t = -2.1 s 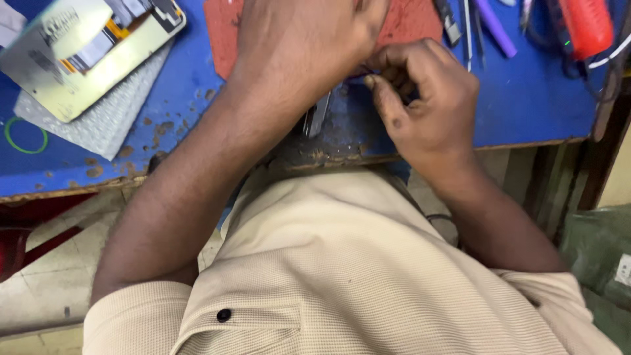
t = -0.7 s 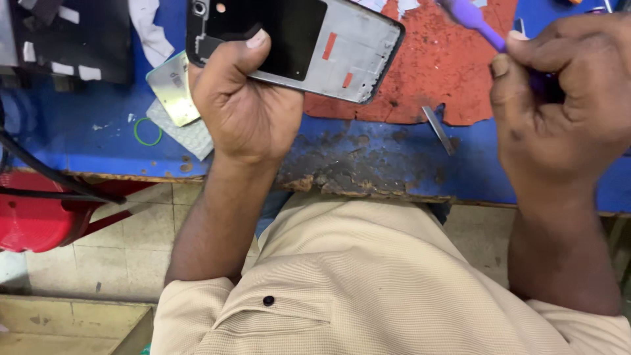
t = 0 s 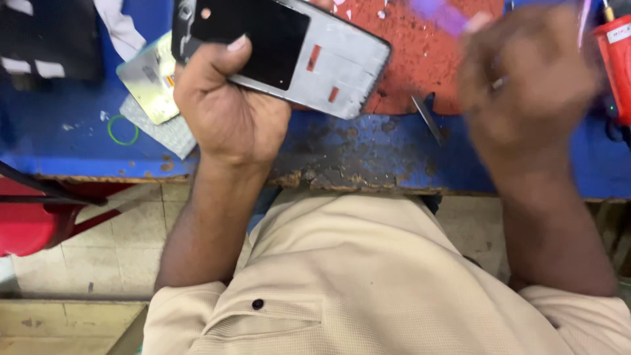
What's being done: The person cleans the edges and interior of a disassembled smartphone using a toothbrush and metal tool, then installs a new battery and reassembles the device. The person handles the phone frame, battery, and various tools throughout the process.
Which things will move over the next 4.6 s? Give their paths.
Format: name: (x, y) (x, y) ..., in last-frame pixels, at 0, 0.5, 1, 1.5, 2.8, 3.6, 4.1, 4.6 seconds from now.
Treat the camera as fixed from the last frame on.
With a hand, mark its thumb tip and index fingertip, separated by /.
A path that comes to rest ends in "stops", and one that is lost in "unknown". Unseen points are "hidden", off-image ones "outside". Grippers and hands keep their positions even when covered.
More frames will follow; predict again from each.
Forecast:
smartphone frame: (281, 49) (292, 55) (236, 46) (261, 69) (322, 78) (278, 73) (270, 64) (374, 60)
purple toothbrush: (454, 20) (437, 25) (441, 72) (451, 30) (325, 69) (477, 63) (465, 61) (465, 61)
thin metal blade: (427, 119) (427, 119) (427, 119) (427, 119) (427, 119) (427, 119) (427, 119) (434, 98)
left hand: (237, 44)/outside (152, 36)/(248, 15) (32, 28)/outside (93, 12)/outside outside outside (153, 50)/(285, 12) (394, 204)/(389, 142)
right hand: (475, 50)/(484, 60) (461, 57)/(474, 50) (457, 92)/(472, 94) (457, 71)/(474, 81) (362, 92)/(372, 92) (498, 89)/(501, 80) (454, 104)/(460, 102) (432, 113)/(445, 97)

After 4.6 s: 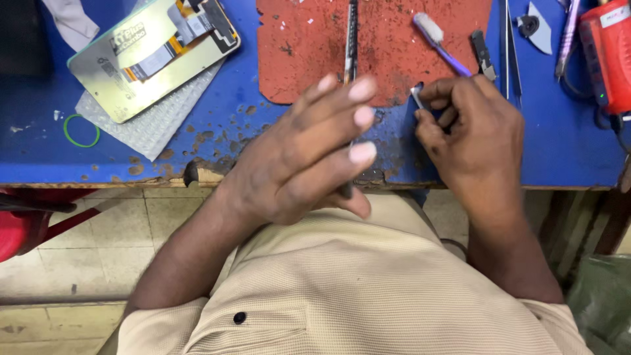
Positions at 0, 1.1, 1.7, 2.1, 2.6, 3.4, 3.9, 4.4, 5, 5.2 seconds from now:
smartphone frame: (351, 59) (350, 98) (351, 96) (349, 103) (347, 114) (347, 105) (346, 107) (343, 118) (342, 115) (326, 120)
thin metal blade: (418, 99) (372, 86) (393, 87) (376, 152) (383, 124) (396, 76) (354, 114) (376, 124) (403, 137) (413, 141)
left hand: (378, 214)/(370, 150) (333, 172)/(337, 186) (332, 180)/(337, 186) (329, 187)/(338, 186) (328, 188)/(333, 183) (331, 168)/(333, 180) (326, 181)/(334, 180) (326, 183)/(333, 177) (333, 184)/(328, 176) (344, 193)/(301, 150)
right hand: (417, 112)/(430, 95) (392, 89)/(391, 84) (383, 83)/(377, 73) (355, 141)/(362, 135) (346, 190)/(348, 174) (387, 69)/(380, 70) (369, 116)/(368, 111) (343, 183)/(347, 169) (360, 181)/(354, 173) (394, 130)/(400, 125)

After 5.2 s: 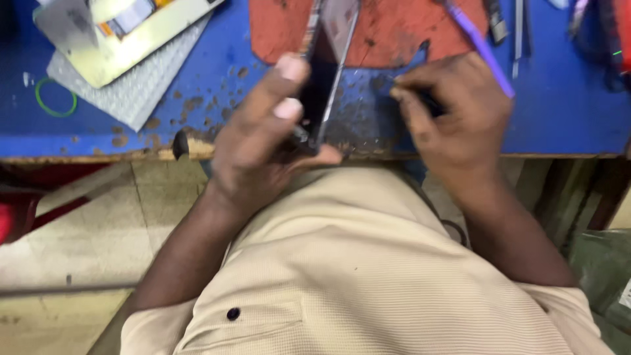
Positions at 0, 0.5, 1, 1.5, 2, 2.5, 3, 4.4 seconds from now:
smartphone frame: (325, 69) (248, 25) (258, 12) (214, 19) (228, 35) (252, 62) (266, 64) (210, 20)
purple toothbrush: (479, 44) outside (249, 38) (235, 79) (268, 27) (195, 14) outside (270, 119)
thin metal blade: (419, 96) (391, 110) hidden hidden hidden hidden hidden hidden
left hand: (345, 155)/(299, 100) (85, 30)/outside outside outside outside outside outside (17, 43)/outside
right hand: (398, 87)/(405, 80) (468, 27)/outside (285, 54)/(273, 21) (281, 109)/(270, 90) (307, 66)/(317, 48) (262, 40)/(260, 30) (276, 17)/(268, 7) (317, 131)/(321, 126)

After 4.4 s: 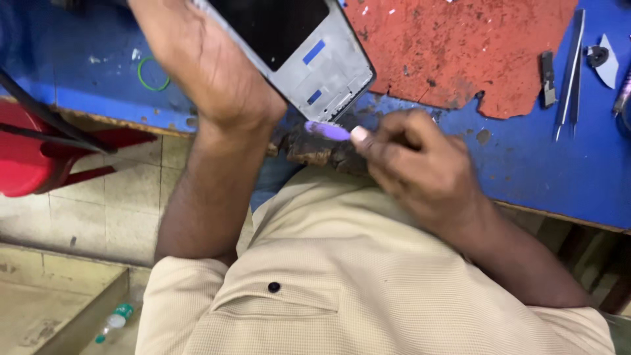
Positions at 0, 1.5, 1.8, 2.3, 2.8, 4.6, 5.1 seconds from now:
smartphone frame: (296, 39) (463, 120) (449, 116) (448, 117) (491, 54) (494, 44) (491, 49)
purple toothbrush: (338, 133) (605, 93) stops
thin metal blade: hidden (442, 146) (489, 87) (462, 82) hidden hidden hidden
left hand: (144, 30)/outside (443, 200)/(508, 62) (430, 201)/(474, 70) (427, 196)/(470, 72) (431, 215)/(469, 134) (508, 87)/(475, 73) (487, 102)/(470, 61)
right hand: (373, 151)/(381, 148) (451, 157)/(464, 147) (488, 101)/(507, 97) (470, 100)/(475, 87) (459, 105)/(464, 89) (500, 57)/(499, 71) (479, 71)/(481, 68)

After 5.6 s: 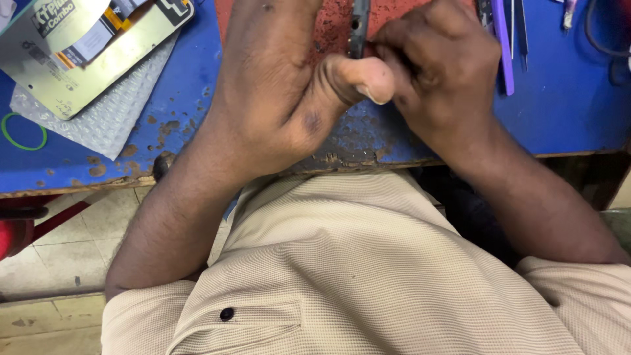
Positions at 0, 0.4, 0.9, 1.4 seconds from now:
smartphone frame: (359, 28) (353, 38) (343, 52) (372, 49)
left hand: (369, 104)/(353, 5) (355, 123)/outside (357, 145)/outside (369, 215)/(386, 177)
right hand: (376, 55)/(386, 42) (379, 54)/(383, 46) (385, 62)/(384, 50) (373, 75)/(381, 61)

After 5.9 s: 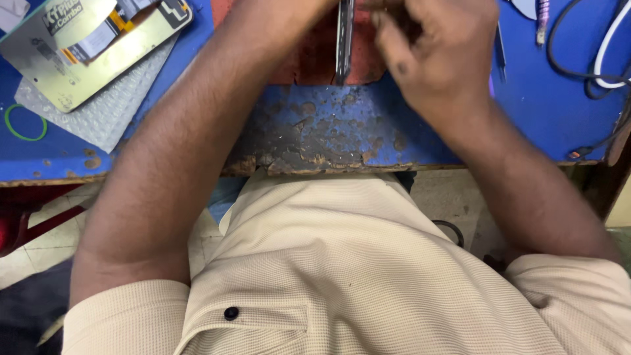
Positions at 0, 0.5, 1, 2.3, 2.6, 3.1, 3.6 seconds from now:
smartphone frame: hidden hidden hidden (194, 28) (232, 31) (191, 9) (199, 3)
purple toothbrush: (492, 84) (492, 84) (492, 84) outside outside (337, 58) (269, 80)
thin metal blade: (367, 8) (357, 26) hidden (368, 95) (368, 95) (368, 95) hidden
right hand: (388, 21)/(379, 15) (379, 37)/(375, 26) (364, 92)/(364, 77) (503, 8)/(504, 2) outside (346, 73)/(363, 73) (306, 101)/(312, 97)

